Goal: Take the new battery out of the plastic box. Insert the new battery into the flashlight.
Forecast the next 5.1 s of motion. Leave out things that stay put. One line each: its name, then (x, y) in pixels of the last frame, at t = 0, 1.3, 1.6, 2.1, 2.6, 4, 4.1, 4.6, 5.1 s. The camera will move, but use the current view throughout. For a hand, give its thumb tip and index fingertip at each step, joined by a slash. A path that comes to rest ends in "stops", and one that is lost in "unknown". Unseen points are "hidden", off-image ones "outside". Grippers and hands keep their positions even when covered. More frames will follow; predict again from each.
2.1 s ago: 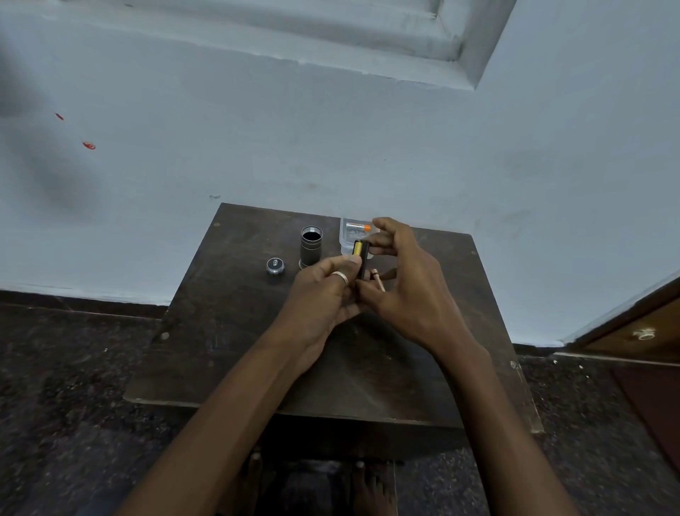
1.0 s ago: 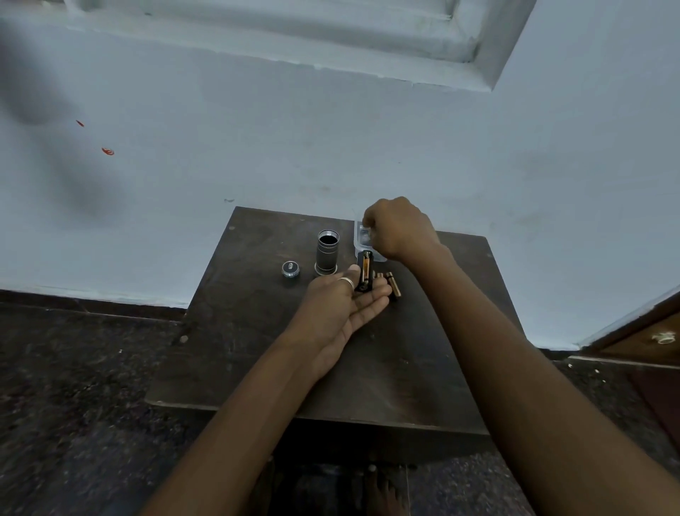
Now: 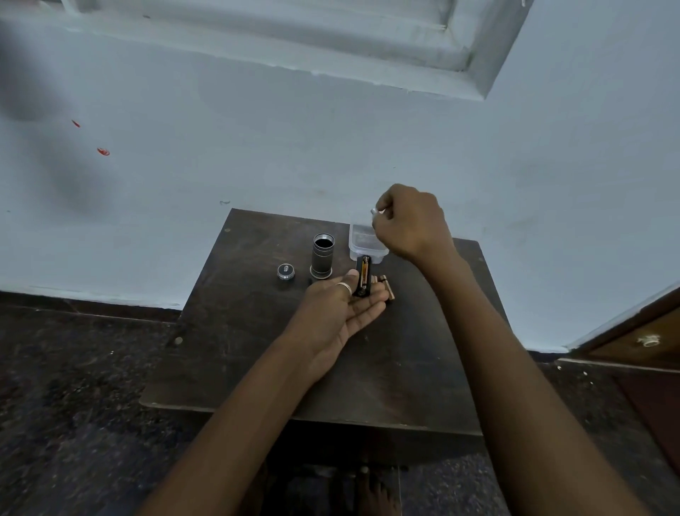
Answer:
silver flashlight body: (322, 256) (322, 256) (322, 256) (322, 256) (322, 256) (350, 259) (349, 259) (350, 262) (299, 235)
black battery holder: (363, 276) (368, 266) (368, 263) (374, 266) (377, 256) (391, 250) (389, 250) (381, 248) hidden
silver and orange battery: (377, 213) (371, 267) (371, 263) hidden hidden (395, 255) (393, 254) hidden hidden
left hand: (357, 273)/(379, 280) (362, 264)/(381, 273) (374, 272)/(385, 274) (386, 279)/(389, 269) (359, 274)/(335, 264) (346, 271)/(345, 240) (345, 273)/(344, 241) (346, 275)/(349, 246) (314, 244)/(305, 225)
right hand: (383, 213)/(381, 211) (365, 288)/(379, 238) (368, 287)/(378, 239) (386, 263)/(387, 251) (376, 263)/(382, 236) (407, 247)/(408, 245) (406, 246)/(406, 244) (384, 245)/(392, 241) (354, 265)/(347, 258)

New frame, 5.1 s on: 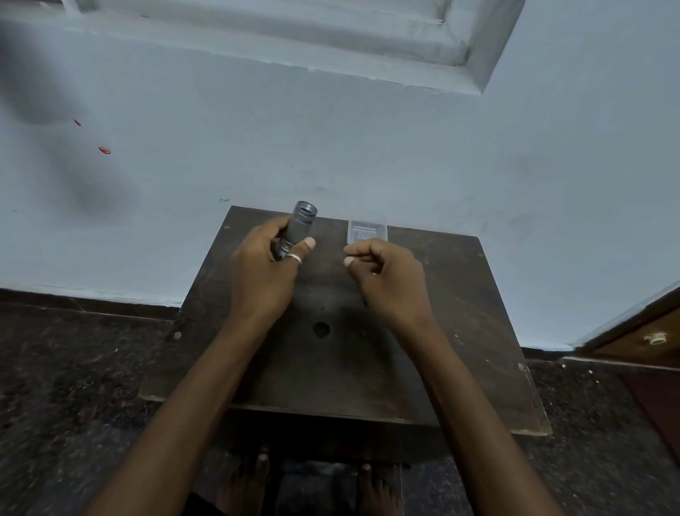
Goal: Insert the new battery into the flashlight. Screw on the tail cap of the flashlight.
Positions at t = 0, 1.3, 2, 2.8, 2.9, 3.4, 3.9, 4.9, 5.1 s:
silver flashlight body: (295, 230) (327, 254) (336, 263) (333, 264) (334, 264) (340, 266) (339, 266) (342, 265) (342, 255)
silver tail cap: hidden (370, 244) (369, 254) (360, 261) (359, 263) (369, 268) (369, 267) (370, 262) (384, 255)
left hand: (311, 239)/(303, 220) (337, 268)/(334, 236) (335, 275)/(342, 245) (327, 276)/(339, 245) (328, 275)/(340, 246) (331, 274)/(344, 244) (329, 275)/(344, 244) (334, 276)/(347, 244) (337, 246)/(310, 223)
right hand: (351, 260)/(345, 254) (365, 248)/(374, 234) (368, 269)/(368, 239) (360, 268)/(360, 257) (362, 258)/(362, 270) (375, 234)/(382, 281) (369, 248)/(368, 285) (359, 265)/(359, 269) (371, 262)/(370, 254)

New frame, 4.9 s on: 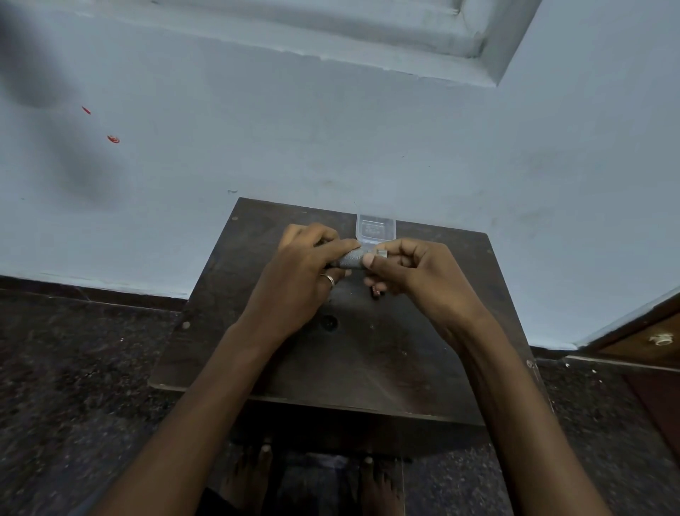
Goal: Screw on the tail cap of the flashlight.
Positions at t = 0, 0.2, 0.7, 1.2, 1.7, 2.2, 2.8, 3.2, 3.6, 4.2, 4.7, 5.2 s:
silver flashlight body: (353, 257) (353, 247) (347, 251) (343, 247) (339, 245) (339, 246) (338, 244) (345, 251) (337, 243) stops
silver tail cap: (381, 255) (395, 248) (388, 257) (381, 249) (380, 248) (380, 247) (379, 247) (385, 260) (375, 247) (375, 243) stops
left hand: (343, 269)/(356, 236) (348, 238)/(320, 215) (318, 222)/(330, 241) (309, 219)/(323, 236) (307, 219)/(320, 237) (308, 217)/(319, 236) (304, 215)/(318, 234) (313, 217)/(326, 237) (304, 214)/(317, 234) (303, 214)/(318, 233) (302, 212)/(317, 231) (308, 214)/(321, 232)
right hand: (369, 259)/(369, 262) (381, 256)/(380, 248) (391, 230)/(378, 283) (382, 249)/(378, 257) (379, 253)/(375, 253) (378, 262)/(377, 241) (378, 262)/(375, 242) (391, 228)/(374, 269) (376, 243)/(374, 262) (374, 247)/(374, 256) (372, 254)/(373, 239) (380, 232)/(375, 254)

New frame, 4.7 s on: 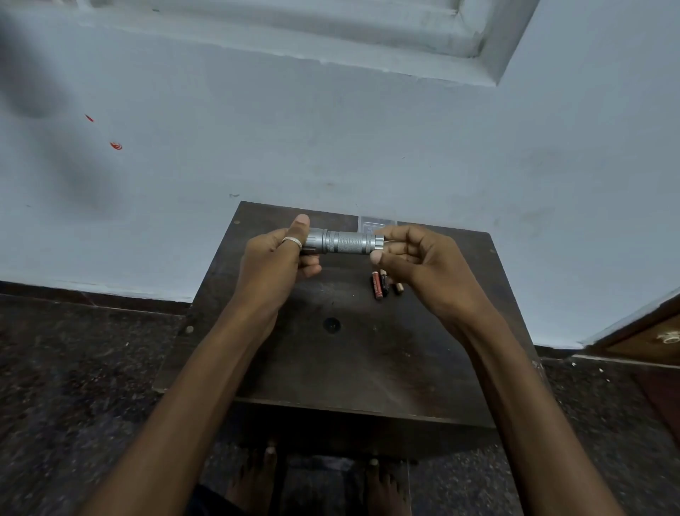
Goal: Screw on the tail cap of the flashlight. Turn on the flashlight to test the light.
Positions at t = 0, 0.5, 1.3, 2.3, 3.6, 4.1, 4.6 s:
silver flashlight body: (337, 241) (342, 242) (361, 237) (400, 229) (398, 229) (389, 232) (393, 216)
silver tail cap: (378, 244) (380, 243) (402, 227) (443, 218) (443, 213) (433, 217) (436, 221)
left hand: (303, 215)/(319, 234) (309, 217)/(323, 235) (334, 232)/(336, 234) (238, 186)/(296, 211) (235, 182)/(304, 201) (234, 183)/(302, 202) (227, 184)/(286, 203)
right hand: (374, 256)/(374, 240) (382, 234)/(377, 255) (380, 218)/(401, 225) (425, 207)/(434, 217) (426, 205)/(435, 214) (418, 209)/(427, 216) (408, 211)/(438, 214)

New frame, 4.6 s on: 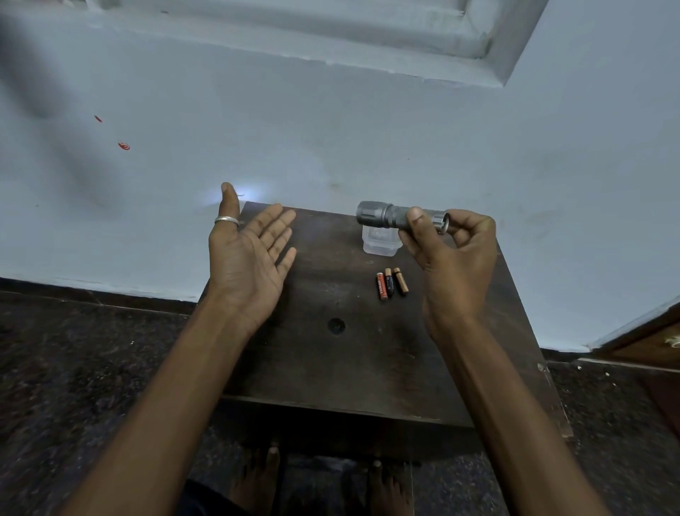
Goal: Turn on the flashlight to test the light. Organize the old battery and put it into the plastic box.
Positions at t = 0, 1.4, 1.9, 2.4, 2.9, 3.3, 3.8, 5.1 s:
silver flashlight body: (398, 217) (397, 238) (392, 238) (363, 244) (290, 199) (263, 182) stops
silver tail cap: (442, 222) (434, 215) (433, 222) (398, 220) (290, 178) (258, 163) stops
red battery: (381, 286) (381, 286) (381, 286) (381, 286) (381, 286) (381, 286) hidden (377, 246)
left hand: (234, 185)/(292, 204) (229, 184)/(283, 204) (240, 187)/(293, 205) (358, 268)/(351, 236) (280, 229)/(286, 210) (257, 211)/(260, 198) (279, 232)/(259, 218) (356, 252)/(354, 248)
right hand: (414, 212)/(444, 216) (414, 212)/(434, 218) (416, 214)/(433, 218) (384, 217)/(391, 222) (278, 220)/(284, 216) (258, 202)/(262, 196) (333, 238)/(340, 244) (392, 276)/(401, 275)

